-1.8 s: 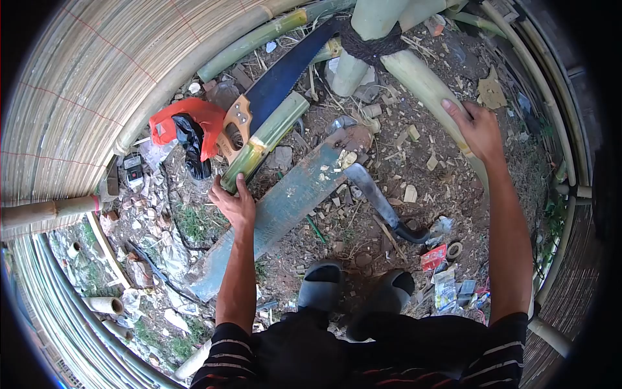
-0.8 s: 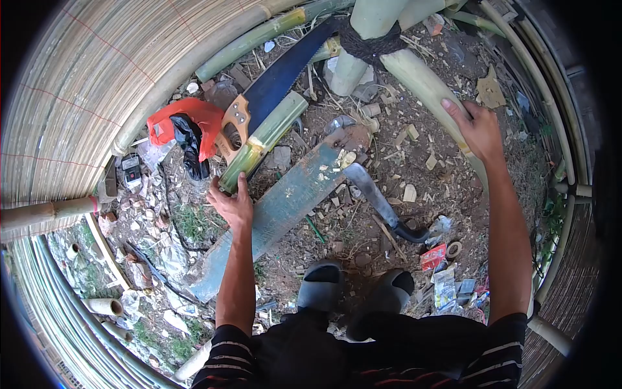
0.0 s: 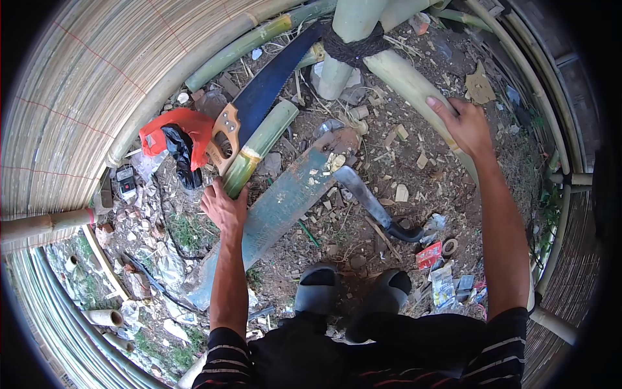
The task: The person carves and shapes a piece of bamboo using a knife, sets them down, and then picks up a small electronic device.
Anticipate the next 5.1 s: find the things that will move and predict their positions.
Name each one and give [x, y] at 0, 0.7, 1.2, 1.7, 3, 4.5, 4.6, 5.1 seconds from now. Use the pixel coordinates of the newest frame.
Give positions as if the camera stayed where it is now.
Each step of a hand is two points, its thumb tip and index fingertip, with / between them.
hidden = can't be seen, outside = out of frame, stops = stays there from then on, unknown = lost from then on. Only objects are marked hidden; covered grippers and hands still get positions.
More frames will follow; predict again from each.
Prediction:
green split bamboo piece: [259, 148] [308, 172] [389, 113] stops
hand saw with wooden handle: [257, 95] [257, 95] [257, 95] [257, 95] [257, 95] [247, 96] [238, 86] [231, 85]
left hand: [245, 188]/[219, 178] [274, 209]/[266, 194] [297, 149]/[286, 131] [267, 211]/[257, 202] [254, 204]/[242, 195] [213, 135]/[223, 132] [182, 136]/[194, 127] [287, 65]/[278, 70]
right hand: [428, 100]/[447, 116] [429, 102]/[448, 117] [428, 102]/[447, 111] [446, 204]/[457, 170] [445, 278]/[452, 276] [457, 175]/[485, 139] stops

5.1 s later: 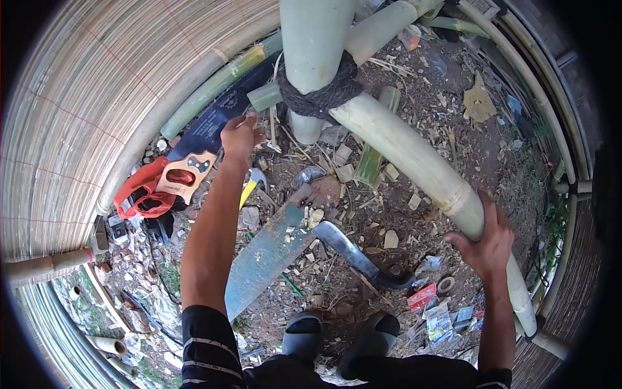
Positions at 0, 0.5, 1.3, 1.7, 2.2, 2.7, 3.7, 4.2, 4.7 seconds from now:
green bamboo tube with a node: [272, 93] [263, 106] [214, 291] [220, 298] [255, 308] [243, 307] [257, 300] stops
machete with black handle: [358, 259] [358, 259] [361, 259] [355, 249] [309, 250] [270, 225] [304, 182] [264, 227] [262, 215]
left hand: [253, 114]/[247, 117] [259, 111]/[251, 118] [166, 316]/[161, 309] [193, 325]/[172, 317] [241, 342]/[198, 330] [240, 340]/[201, 331] [250, 333]/[214, 326] [246, 331]/[211, 326] [254, 336]/[216, 329]
right hand: [445, 236]/[484, 189] [444, 238]/[480, 189] [371, 306]/[386, 274] [375, 296]/[384, 273] [338, 308]/[350, 291] [315, 293]/[319, 294] [326, 288]/[326, 287] [304, 270]/[319, 288] [321, 284]/[326, 292]

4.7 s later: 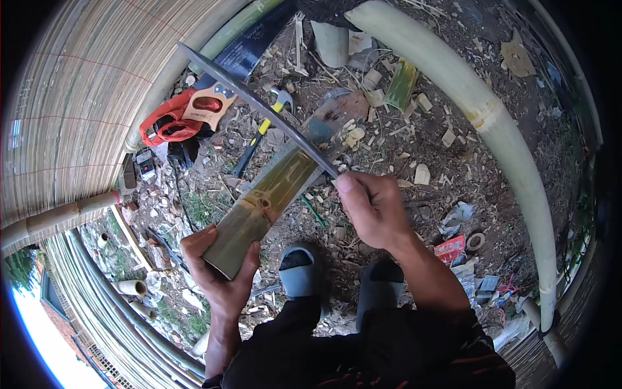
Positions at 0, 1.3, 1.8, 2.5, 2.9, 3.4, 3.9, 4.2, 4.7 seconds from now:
machete with black handle: [282, 124] [292, 114] [306, 146] [329, 102] [291, 108] [313, 149] [295, 144] [303, 152] [309, 159]
left hand: [255, 248]/[213, 233] [259, 243]/[216, 226] [256, 243]/[210, 226] [245, 245]/[202, 229] [243, 246]/[202, 232] [240, 248]/[200, 236] [238, 249]/[199, 238] [239, 249]/[201, 239] [246, 254]/[206, 246]
right hand: [332, 181]/[341, 203] [342, 181]/[347, 203] [331, 167]/[342, 203] [339, 175]/[344, 198] [342, 180]/[341, 199] [335, 168]/[349, 194] [330, 176]/[340, 195] [326, 175]/[343, 200] [335, 188]/[347, 213]

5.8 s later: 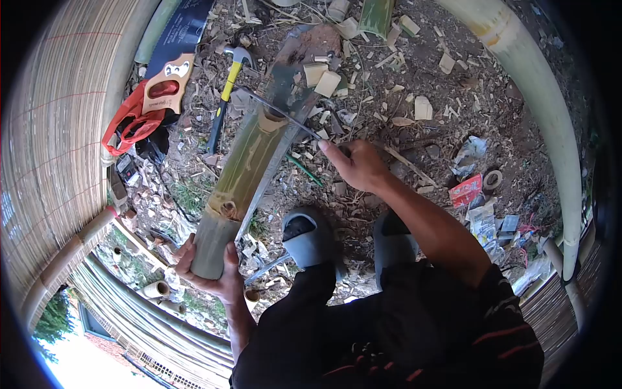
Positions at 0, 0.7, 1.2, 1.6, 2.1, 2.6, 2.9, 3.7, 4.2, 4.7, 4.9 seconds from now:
green bamboo tube with a node: [234, 189] [229, 186] [217, 184] [217, 180] [215, 182] [224, 178] stops
machete with black handle: [292, 119] [285, 111] [225, 121] [277, 110] [258, 120] [268, 114] [262, 110] [252, 107] [281, 100] [231, 122] [263, 108]
left hand: [223, 244]/[185, 249] [217, 237]/[188, 240] [204, 234]/[172, 229] [200, 233]/[171, 228] [200, 230]/[169, 225] [207, 233]/[170, 228] [204, 235]/[170, 231] [210, 233]/[177, 230] stops
right hand: [319, 146]/[338, 173] [319, 139]/[342, 170] [295, 146]/[314, 163] [311, 140]/[338, 162] [300, 149]/[334, 151] [309, 134]/[327, 148] [300, 144]/[326, 153] [297, 131]/[336, 153] [305, 122]/[339, 144] [282, 149]/[321, 155] [298, 132]/[340, 149]

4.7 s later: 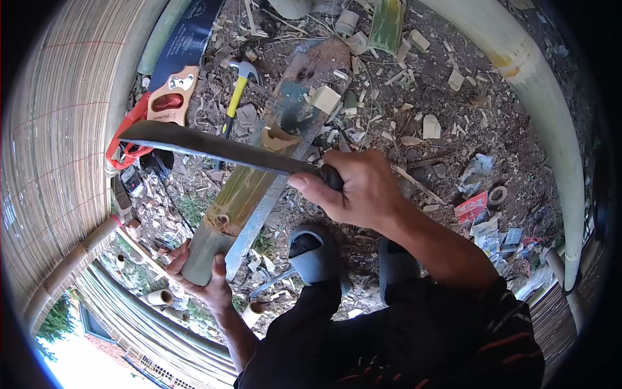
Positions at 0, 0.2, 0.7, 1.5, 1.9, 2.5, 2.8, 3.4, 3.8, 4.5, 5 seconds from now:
green bamboo tube with a node: [233, 204] [233, 204] [236, 207] [265, 226] [271, 221] [268, 220] [265, 218] [260, 213] [255, 216] stops
machete with black handle: [239, 153] [271, 131] [266, 135] [293, 133] [264, 174] [235, 188] [250, 181] [259, 156] [249, 187] [287, 143] [302, 136]
left hand: [221, 256]/[185, 250] [219, 259]/[184, 253] [222, 260]/[186, 255] [277, 295]/[247, 255] [285, 282]/[252, 256] [281, 277]/[261, 252] [278, 276]/[261, 250] [270, 273]/[258, 249] [260, 270]/[255, 250] [252, 270]/[254, 252] [253, 266]/[253, 247]
right hand: [293, 186]/[331, 185] [307, 157]/[349, 172] [314, 160]/[343, 177] [327, 160]/[350, 164] [319, 210]/[344, 194] [312, 202]/[336, 184] [309, 209]/[340, 193] [309, 175]/[352, 177] [312, 202]/[340, 190] [312, 176]/[350, 179] [326, 179]/[359, 180]

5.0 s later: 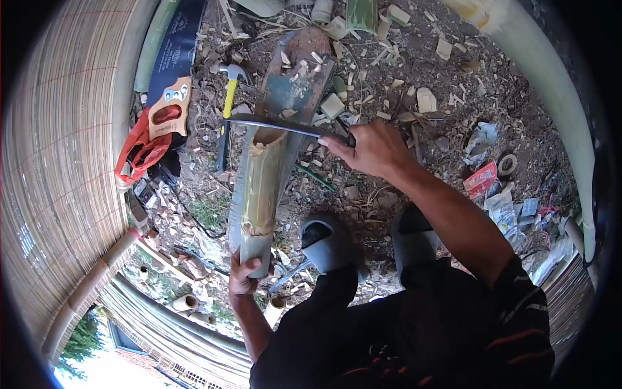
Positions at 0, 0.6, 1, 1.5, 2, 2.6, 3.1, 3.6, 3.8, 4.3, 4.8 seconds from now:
green bamboo tube with a node: [259, 206] [251, 209] [249, 204] [284, 208] [275, 178] [274, 177] [274, 178] [275, 178] [277, 178] [259, 190] [269, 192]
machete with black handle: [292, 126] [238, 197] [269, 127] [296, 133] [290, 135] [268, 118] [271, 134] [261, 112] [270, 129] [299, 111] [267, 115]
left hand: [263, 259]/[263, 241] [237, 255]/[229, 241] [234, 253]/[230, 241] [300, 274]/[288, 245] [325, 218]/[288, 211] [326, 217]/[288, 215] [328, 216]/[292, 214] [329, 217]/[293, 213] [332, 216]/[295, 210] [304, 247]/[269, 226] [202, 216]/[241, 209]
right hand: [320, 164]/[356, 162] [304, 203]/[336, 176] [303, 152]/[344, 153] [323, 153]/[351, 166] [322, 156]/[339, 169] [310, 147]/[321, 169] [299, 147]/[323, 162] [293, 139]/[308, 156] [296, 149]/[322, 165] [327, 126]/[343, 169] [308, 170]/[313, 139]

